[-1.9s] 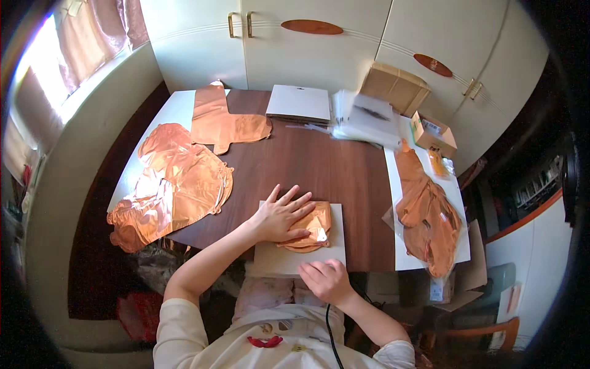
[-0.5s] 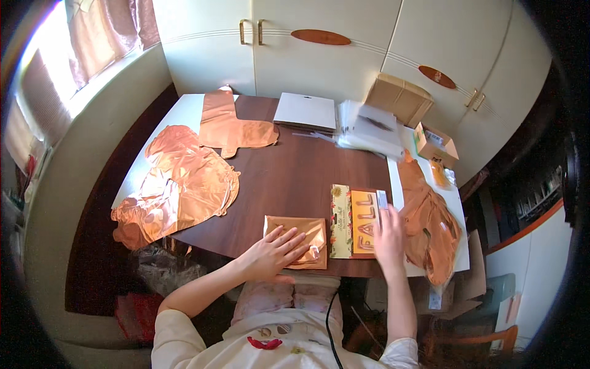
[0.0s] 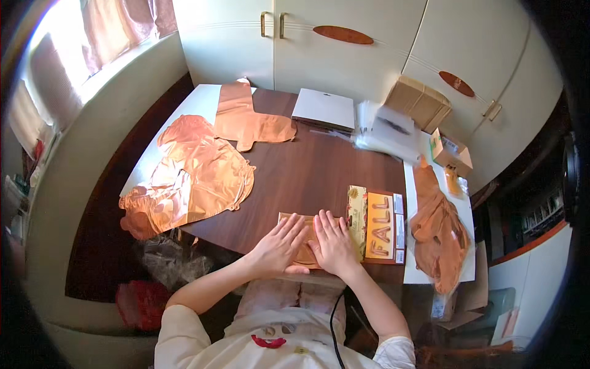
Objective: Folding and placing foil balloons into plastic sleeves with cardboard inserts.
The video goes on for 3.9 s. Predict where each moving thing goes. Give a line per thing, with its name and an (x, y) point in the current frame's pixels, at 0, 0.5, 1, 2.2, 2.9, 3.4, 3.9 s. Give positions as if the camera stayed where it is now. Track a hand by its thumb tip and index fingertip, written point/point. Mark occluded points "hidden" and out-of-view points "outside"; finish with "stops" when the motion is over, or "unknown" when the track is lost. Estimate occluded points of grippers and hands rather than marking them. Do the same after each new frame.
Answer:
folded copper foil balloon: (307, 240) (305, 240) (303, 241) (313, 235) (322, 229) stops
left hand: (309, 273)/(306, 226) (307, 269)/(301, 221) (298, 267)/(305, 243) (301, 235)/(308, 232) (307, 234)/(313, 229) (326, 252)/(321, 212) unknown
right hand: (310, 241)/(318, 216) (307, 245)/(317, 214) (307, 252)/(316, 218) (377, 274)/(395, 254) (332, 238)/(335, 203) (332, 243)/(335, 205) (335, 257)/(336, 205)

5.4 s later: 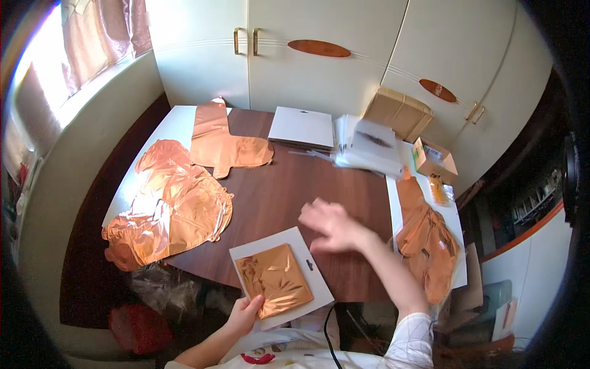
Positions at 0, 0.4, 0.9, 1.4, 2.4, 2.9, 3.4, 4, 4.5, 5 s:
clear plastic sleeve: (373, 145) (373, 145) (373, 142) (374, 147) (322, 238) (320, 242) (312, 243) (304, 248) (295, 256) (290, 259)
left hand: (261, 297)/(268, 301) (256, 304)/(262, 309) (260, 304)/(262, 315) (258, 305)/(266, 307) (257, 301)/(266, 301) (270, 304)/(280, 305) (273, 304)/(282, 305) (273, 303)/(283, 304) (274, 307)/(284, 309) (273, 307)/(281, 310)
right hand: (316, 246)/(307, 214) (373, 159)/(377, 150) (371, 159)/(374, 152) (390, 144)/(390, 148) (307, 254)/(305, 247) (304, 258)/(306, 258) (301, 260)/(301, 262) (295, 268)/(296, 270) (285, 276)/(287, 277) (283, 281)/(285, 282)

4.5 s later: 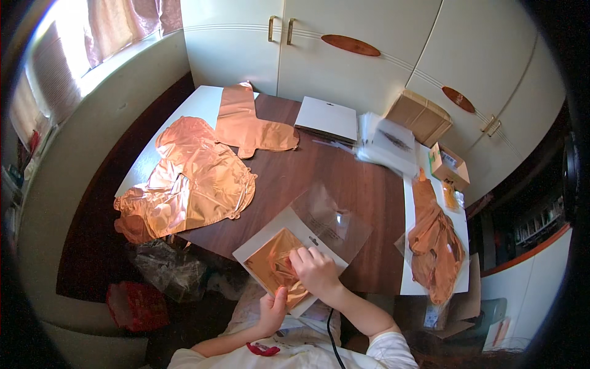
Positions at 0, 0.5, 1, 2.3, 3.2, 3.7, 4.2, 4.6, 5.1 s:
folded copper foil balloon: (282, 267) (282, 268) (287, 272) (296, 263) (298, 257) (299, 256) (300, 255) (300, 252) (300, 249)
cardboard insert with FALL print: (289, 261) (290, 262) (294, 265) (297, 258) (298, 251) (299, 251) (300, 247) stops
clear plastic sleeve: (315, 236) (311, 240) (307, 245) (300, 252) (300, 246) stops
left hand: (283, 290)/(292, 293) (282, 290)/(289, 294) (273, 290)/(275, 286) (277, 290)/(283, 288) (283, 287)/(287, 288) stops
right hand: (299, 260)/(301, 260) (296, 264)/(299, 265) (293, 261)/(295, 261) (296, 277)/(298, 274) (294, 291)/(290, 270) (297, 288)/(294, 268) (298, 284)/(295, 270) (298, 281)/(296, 268) (298, 281)/(298, 265)

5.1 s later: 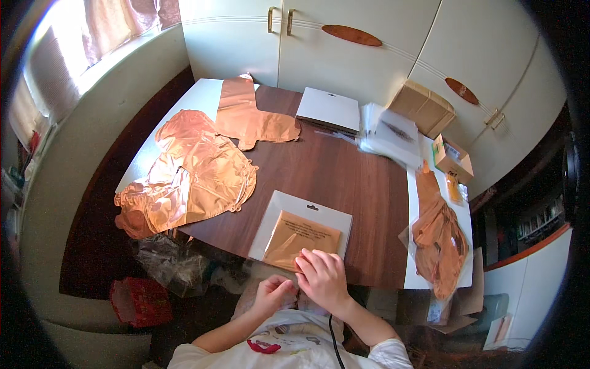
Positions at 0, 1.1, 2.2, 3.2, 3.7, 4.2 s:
folded copper foil balloon: (302, 243) (304, 239) (301, 219) stops
cardboard insert with FALL print: (301, 235) (303, 231) (297, 212) stops
clear plastic sleeve: (301, 238) (302, 235) (297, 217) stops
left hand: (289, 282)/(292, 284) (279, 264)/(285, 249) (273, 250)/(274, 231) (296, 292)/(298, 284) (301, 287)/(301, 280) (308, 310)/(309, 307)
right hand: (300, 275)/(300, 259) (325, 272)/(322, 263) (351, 240)/(348, 235) (313, 291)/(316, 281) (314, 287)/(317, 283) (315, 309)/(315, 298)

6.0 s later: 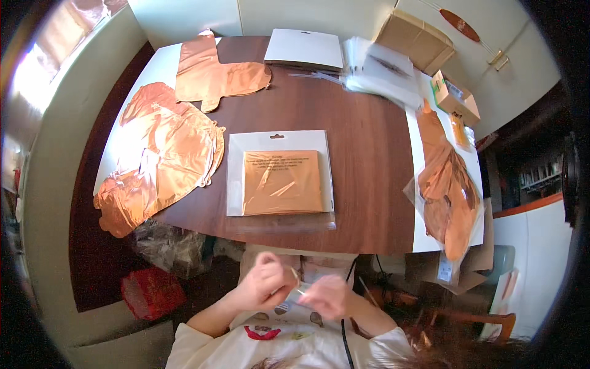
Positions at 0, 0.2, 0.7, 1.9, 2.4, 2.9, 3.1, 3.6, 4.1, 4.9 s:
white ribbon: (297, 280) (294, 268) (298, 271) (301, 270) (293, 261) (301, 275) (304, 286) (294, 265) (299, 280) (277, 229)
left hand: (284, 288)/(295, 283) (286, 289)/(296, 282) (291, 289)/(301, 288) (292, 277)/(301, 271) (285, 274)/(297, 259) (295, 282)/(300, 275) (299, 288)/(303, 286) (289, 269)/(297, 268) (297, 286)/(299, 279) (273, 239)/(276, 232)
right hand: (305, 303)/(302, 299) (297, 297)/(295, 293) (299, 295)/(298, 291) (302, 284)/(304, 281) (297, 275)/(297, 270) (298, 278)/(307, 272) (299, 280)/(304, 276) (307, 269)/(307, 266) (302, 280)/(302, 274) (306, 209)/(306, 199)

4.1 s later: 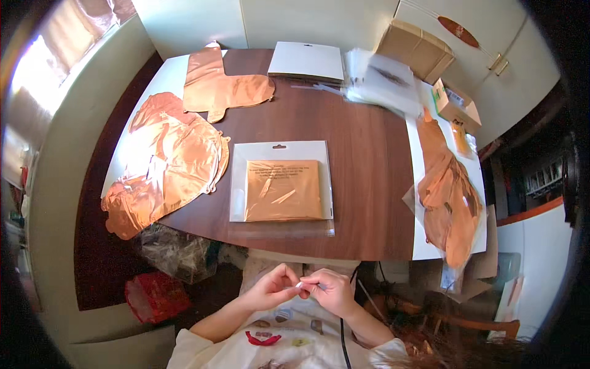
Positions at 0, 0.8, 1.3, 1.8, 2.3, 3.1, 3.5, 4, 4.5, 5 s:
folded copper foil balloon: (283, 190) (283, 190) (282, 188) (286, 194) (290, 201) stops
white ribbon: (300, 285) (279, 235) hidden hidden hidden hidden hidden hidden hidden hidden
translucent plastic straw: hidden hidden hidden hidden hidden (337, 136) (329, 258) (330, 249) (331, 204) (330, 196)
left hand: (297, 291)/(299, 284) (275, 244)/(278, 236) (285, 236)/(283, 219) (295, 257)/(280, 228) (297, 223)/(302, 184) unknown
right hand: (302, 285)/(303, 280) (308, 216)/(307, 207) (308, 211)/(310, 203) (312, 224)/(313, 213) (337, 134)/(336, 123) (341, 159)/(338, 152) (325, 285)/(324, 268) (325, 274)/(325, 258) (326, 235)/(328, 218) (325, 228)/(323, 210)

